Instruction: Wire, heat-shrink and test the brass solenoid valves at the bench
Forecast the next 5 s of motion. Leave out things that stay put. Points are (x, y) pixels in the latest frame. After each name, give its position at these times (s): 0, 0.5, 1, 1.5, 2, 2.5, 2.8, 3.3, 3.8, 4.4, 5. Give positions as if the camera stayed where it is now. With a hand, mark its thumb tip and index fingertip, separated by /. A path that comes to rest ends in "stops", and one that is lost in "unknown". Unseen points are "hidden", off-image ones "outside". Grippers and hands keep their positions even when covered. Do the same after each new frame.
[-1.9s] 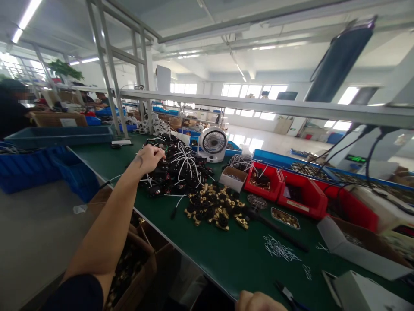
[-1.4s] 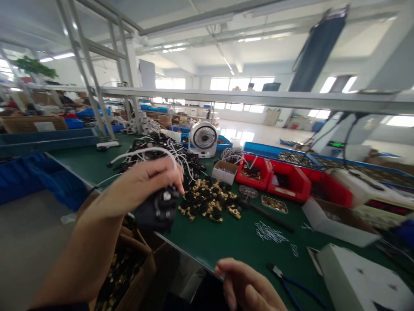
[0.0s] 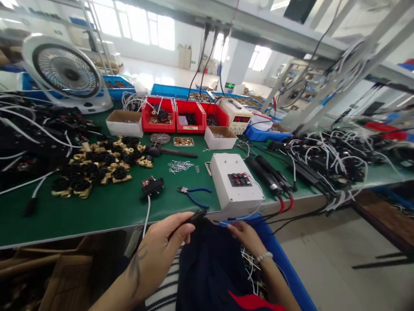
black valve actuator with white cable: (153, 186) (153, 186) (153, 186) (153, 186) (151, 188) (160, 203) (162, 219) (163, 228) (158, 236) (148, 246) (136, 252)
white test lead with black connector: (228, 224) (218, 220) (225, 219) (221, 221) (206, 240) hidden hidden hidden hidden hidden hidden
left hand: (191, 221)/(197, 219) (192, 229)/(201, 221) (191, 231)/(199, 223) (192, 230)/(199, 220) (152, 183)/(143, 177) (168, 213)/(155, 190) (172, 241)/(155, 200) (171, 259)/(152, 209) (171, 268)/(142, 199) (164, 282)/(143, 214) (124, 231)/(131, 228)
right hand: (223, 223)/(225, 225) (211, 211)/(212, 216) (240, 213)/(227, 214) (228, 213)/(221, 216) (218, 248)/(227, 262) (225, 156)/(226, 158) (225, 155)/(224, 161) (227, 153)/(227, 155) (187, 272)/(179, 194) (168, 274)/(166, 210) (162, 266)/(147, 225)

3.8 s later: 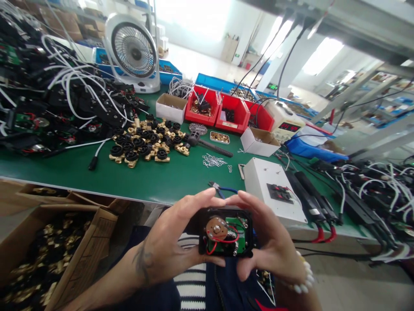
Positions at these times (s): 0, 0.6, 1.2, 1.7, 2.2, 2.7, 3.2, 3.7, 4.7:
black valve actuator with white cable: (225, 232) (220, 240) (211, 242) (196, 197) (186, 184) stops
brass valve body with black collar: hidden hidden hidden hidden (148, 169) (201, 207) (186, 191) (200, 223) (193, 208)
blue-handled cutting pliers: (221, 189) (221, 189) (221, 189) (221, 189) (221, 189) (221, 189) (219, 190) (224, 191) (226, 219)
left hand: (226, 266)/(216, 190) (221, 278)/(217, 206) (192, 215)/(201, 215) (164, 167)/(165, 171) (156, 170)/(151, 161) (217, 217)/(204, 193) (194, 189)/(195, 185) (198, 210)/(210, 221) (209, 223)/(204, 187)
right hand: (245, 278)/(244, 195) (228, 273)/(233, 208) (213, 260)/(221, 219) (197, 211)/(205, 185) (196, 189)/(202, 176) (201, 222)/(191, 200) (216, 191)/(220, 194) (235, 194)/(226, 207) (218, 214)/(208, 249)

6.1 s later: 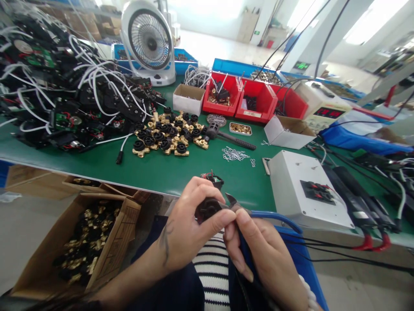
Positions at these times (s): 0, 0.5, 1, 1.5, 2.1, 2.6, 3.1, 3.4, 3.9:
black valve actuator with white cable: (213, 181) (213, 181) (213, 181) (213, 181) (217, 184) (208, 176) (209, 173) (215, 180) (227, 169)
brass valve body with black collar: (208, 211) (205, 213) (214, 206) (215, 201) (233, 210) (232, 210) (219, 209) (223, 211) (231, 197)
blue-handled cutting pliers: (245, 213) (242, 209) (242, 187) stops
left hand: (232, 212)/(224, 206) (228, 208)/(220, 209) (234, 220)/(227, 197) (228, 199)/(231, 200) (221, 188)/(213, 171) (213, 179)/(211, 166) (197, 166)/(206, 148) (209, 181)/(212, 147) (240, 214)/(218, 153)
right hand: (236, 208)/(227, 247) (234, 205)/(228, 249) (237, 192)/(238, 192) (215, 225)/(216, 197) (253, 224)/(233, 202) (241, 227)/(236, 199) (229, 214)/(222, 199) (229, 218)/(226, 200) (242, 195)/(233, 188)

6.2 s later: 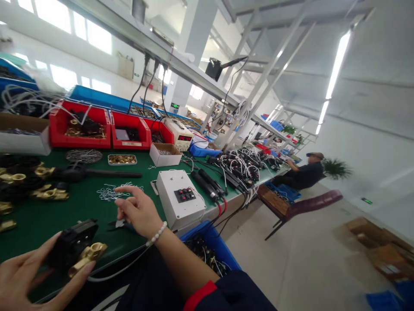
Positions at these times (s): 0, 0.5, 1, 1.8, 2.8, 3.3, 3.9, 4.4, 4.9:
black valve actuator with white cable: hidden (60, 243) (63, 241) (39, 253) (65, 245) (60, 241) (64, 241) stops
brass valve body with black collar: hidden (75, 262) (80, 250) (58, 274) (76, 268) (72, 259) (73, 262) stops
blue-handled cutting pliers: (121, 225) (121, 225) (121, 225) (121, 225) (126, 226) (128, 226) (102, 225) (120, 209) (157, 174)
small metal retaining clip: hidden hidden hidden (80, 220) (76, 240) (68, 237) (71, 239) hidden hidden
right hand: (109, 199)/(113, 195) (111, 205)/(113, 209) (107, 192)/(106, 193) (83, 213)/(86, 209) (95, 229)/(93, 212) (133, 245)/(131, 215) (118, 215)/(112, 206) (118, 215)/(117, 209) (128, 196)/(130, 187)

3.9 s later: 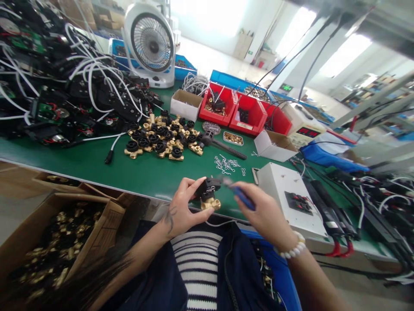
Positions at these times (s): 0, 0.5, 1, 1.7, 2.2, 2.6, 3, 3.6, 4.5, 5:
blue-handled cutting pliers: (238, 193) (255, 188) (335, 177) (338, 181) (231, 199) (234, 197) (252, 188) (230, 199) (290, 187) (229, 200)
right hand: (249, 192)/(247, 182) (248, 192)/(248, 185) (269, 181)/(272, 174) (270, 182)/(272, 177) (244, 194)/(243, 190) (244, 197)/(239, 193) (249, 190)/(245, 187) (245, 196)/(239, 194) (257, 186)/(255, 181) (249, 196)/(240, 193)

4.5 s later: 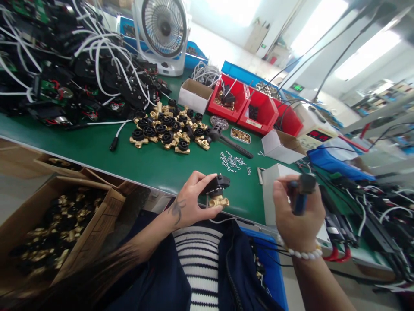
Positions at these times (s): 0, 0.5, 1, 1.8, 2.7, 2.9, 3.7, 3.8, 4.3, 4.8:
black valve actuator with white cable: (217, 184) (217, 184) (217, 185) (218, 185) (219, 185) (218, 185) (218, 187) (220, 186) (230, 192) (230, 194)
brass valve body with black collar: (218, 200) (218, 201) (219, 202) (219, 202) (220, 202) (220, 201) (223, 204) (227, 207) (236, 217) (235, 219)
blue-handled cutting pliers: (302, 192) (235, 198) (259, 189) (268, 190) (234, 196) (267, 187) (254, 186) (242, 191) (294, 226) (260, 217)
left hand: (219, 208)/(218, 175) (220, 207)/(218, 176) (220, 207)/(219, 175) (221, 206)/(219, 175) (221, 207)/(221, 176) (222, 207)/(221, 176) (223, 208)/(218, 180) (228, 212)/(220, 187) (238, 223)/(228, 204) (234, 221)/(224, 198)
right hand: (266, 188)/(265, 182) (256, 197)/(248, 193) (266, 190)/(259, 186) (267, 192)/(259, 187) (264, 196)/(254, 193) (268, 191)/(260, 185) (249, 191)/(249, 187) (238, 196)/(244, 192) (276, 208)/(271, 205) (277, 211)/(268, 209)

